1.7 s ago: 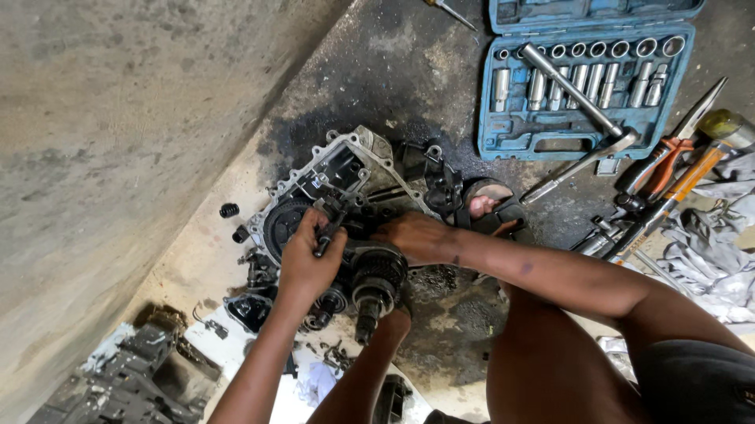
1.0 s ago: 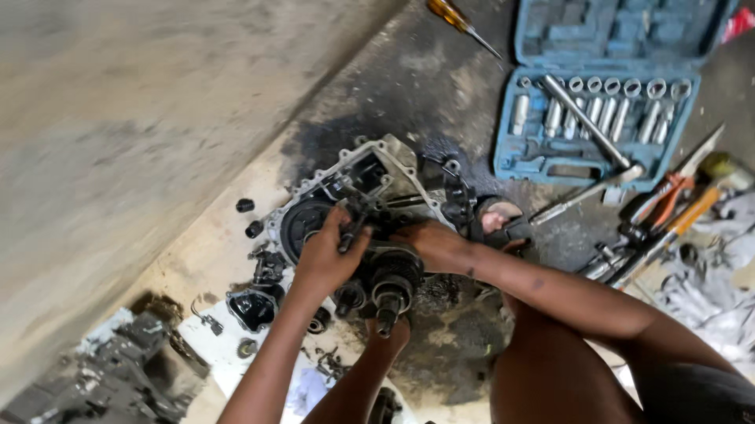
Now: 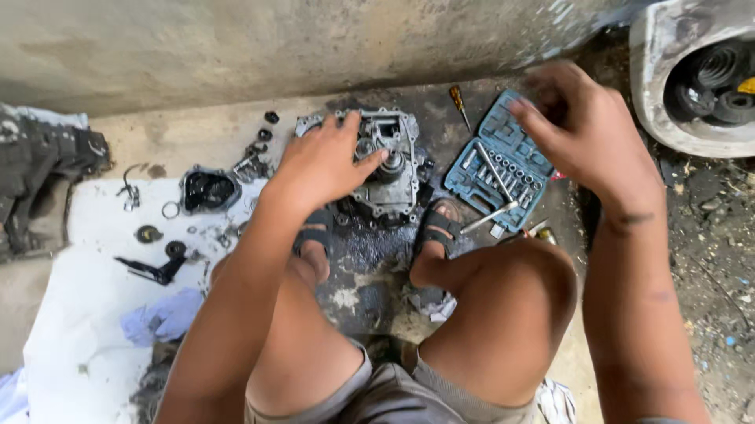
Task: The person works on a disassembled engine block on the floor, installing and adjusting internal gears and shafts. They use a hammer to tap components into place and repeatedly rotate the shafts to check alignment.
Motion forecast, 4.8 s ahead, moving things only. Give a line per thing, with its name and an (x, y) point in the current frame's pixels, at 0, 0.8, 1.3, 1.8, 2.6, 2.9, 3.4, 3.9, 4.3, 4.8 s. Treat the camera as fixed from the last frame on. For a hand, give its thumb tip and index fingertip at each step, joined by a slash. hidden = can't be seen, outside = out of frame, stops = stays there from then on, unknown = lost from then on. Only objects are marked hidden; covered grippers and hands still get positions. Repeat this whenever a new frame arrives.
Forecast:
metal gear selector shaft assembly: (250, 163) (250, 163) (250, 163) (250, 163) (250, 163) (250, 162) (256, 169) (339, 158) (409, 148) (409, 152)
left hand: (379, 153)/(347, 113) (312, 160)/(293, 146) (275, 150)/(253, 142) (136, 114)/(136, 116) (231, 174)/(220, 171) (257, 166)/(240, 152) (259, 177)/(247, 163) (357, 134)/(367, 113) (399, 155)/(412, 139) (387, 120)/(390, 122)
right hand: (516, 115)/(536, 87) (443, 147)/(455, 133) (440, 146)/(451, 135) (452, 154)/(466, 141) (496, 143)/(501, 139) (465, 157)/(467, 156) (444, 171)/(443, 166) (411, 105)/(408, 114) (407, 142)/(405, 144) (427, 150)/(422, 149)

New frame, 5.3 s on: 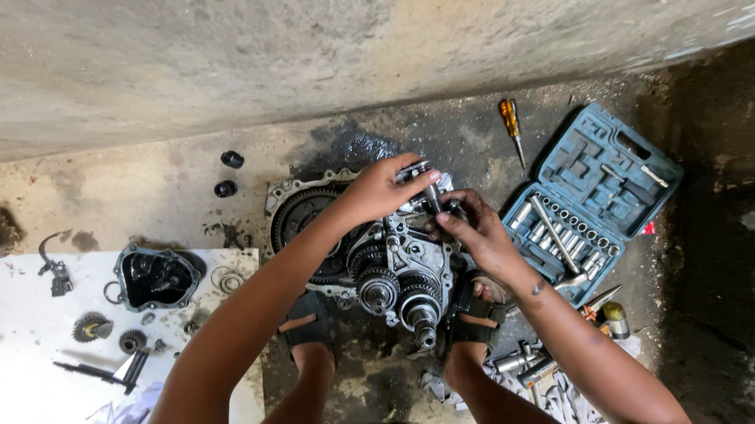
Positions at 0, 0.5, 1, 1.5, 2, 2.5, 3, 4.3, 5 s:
metal gear selector shaft assembly: (429, 193) (405, 194) (358, 174) (386, 200) (413, 205) (423, 211) (413, 212) (412, 238) (406, 236)
left hand: (436, 176)/(423, 163) (407, 162)/(410, 167) (356, 133)/(365, 156) (389, 163)/(392, 180) (412, 178)/(414, 185) (413, 192)/(414, 186) (409, 191)/(414, 182) (401, 212)/(392, 205) (385, 220)/(383, 209)
right hand: (443, 215)/(441, 203) (435, 214)/(432, 195) (423, 212)/(413, 196) (420, 209)/(414, 188) (435, 234)/(419, 202) (427, 235)/(426, 213) (415, 237)/(419, 208) (389, 277)/(404, 231) (388, 273)/(402, 228)

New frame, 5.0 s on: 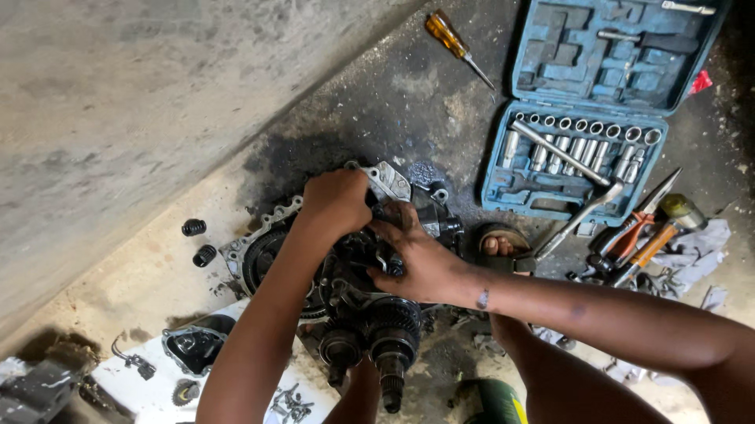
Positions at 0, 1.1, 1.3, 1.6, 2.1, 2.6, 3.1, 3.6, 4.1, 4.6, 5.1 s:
metal gear selector shaft assembly: (380, 230) (380, 223) (374, 228) (365, 227) (357, 228) (358, 229) (362, 223) (367, 224) (369, 220) (364, 210) (364, 214)
left hand: (359, 213)/(353, 201) (361, 195)/(363, 187) (359, 200)/(359, 192) (351, 205)/(355, 194) (356, 215)/(355, 200) (360, 207)/(356, 196) (361, 201)/(353, 191) (362, 200)/(357, 189) (362, 200)/(356, 188) (362, 216)/(357, 184) (363, 222)/(355, 187)
right hand: (375, 278)/(374, 221) (383, 266)/(375, 214) (378, 267)/(370, 217) (376, 272)/(371, 221) (376, 276)/(371, 226) (369, 261)/(375, 220) (379, 256)/(382, 236) (381, 254)/(389, 244) (398, 198)/(376, 185) (395, 198)/(375, 187) (393, 197)/(371, 190)

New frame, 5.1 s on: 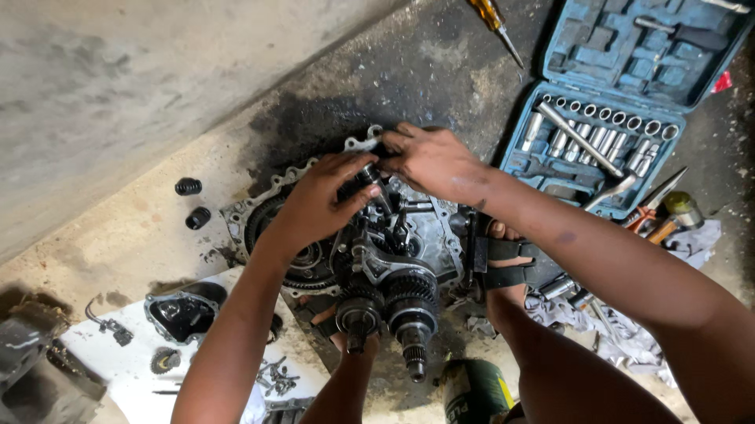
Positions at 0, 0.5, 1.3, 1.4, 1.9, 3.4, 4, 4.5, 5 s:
left hand: (377, 193)/(371, 156) (379, 187)/(376, 152) (377, 202)/(378, 151) (375, 210)/(379, 149) (370, 214)/(376, 151) (367, 211)/(373, 149) (340, 210)/(335, 178) (353, 209)/(349, 185) (353, 269)/(354, 235)
right hand: (406, 171)/(383, 163) (402, 170)/(385, 161) (397, 171)/(388, 159) (397, 171)/(387, 159) (397, 171)/(380, 162) (398, 171)/(382, 161) (391, 176)/(374, 160) (415, 177)/(400, 160) (423, 260)/(418, 250)

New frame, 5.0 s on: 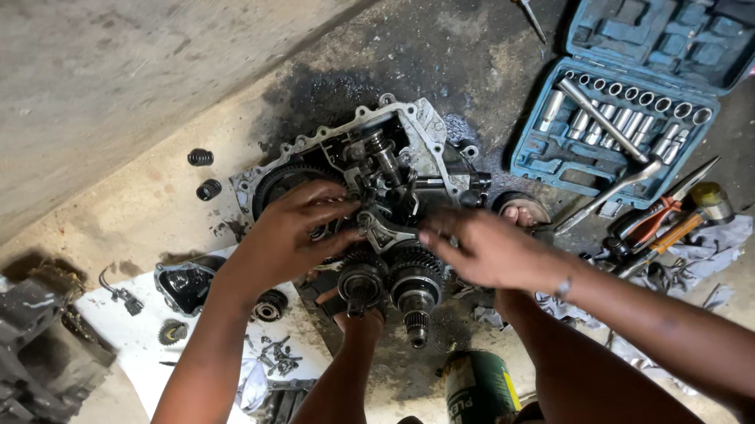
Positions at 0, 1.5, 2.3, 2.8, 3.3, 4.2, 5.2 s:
long splined gear shaft: (415, 289) (414, 301) (424, 287) (422, 296) (421, 299) (417, 303) (428, 302)
left hand: (359, 242)/(361, 207) (346, 222)/(356, 198) (246, 175)/(259, 167) (262, 174)/(264, 158) (255, 164)/(276, 160) (272, 164)/(289, 160) (271, 166)/(289, 161)
right hand: (432, 239)/(427, 231) (424, 326)/(390, 268) (431, 308)/(404, 261) (444, 324)/(399, 271) (439, 328)/(396, 275) (433, 331)/(409, 274) (446, 328)/(405, 276)

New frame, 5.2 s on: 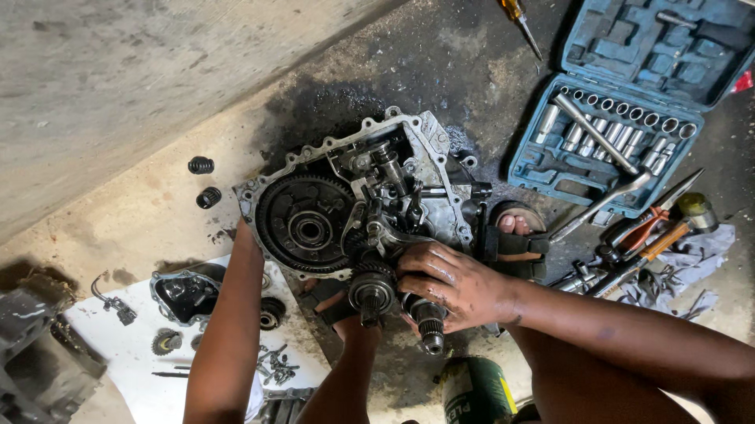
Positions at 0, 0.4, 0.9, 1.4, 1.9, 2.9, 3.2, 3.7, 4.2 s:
right hand: (445, 336)/(405, 284) (445, 335)/(407, 279) (450, 322)/(411, 273) (407, 259)/(411, 222) (387, 261)/(408, 237) (449, 257)/(444, 243) (436, 255)/(434, 232) (459, 266)/(442, 238) (451, 261)/(445, 238)

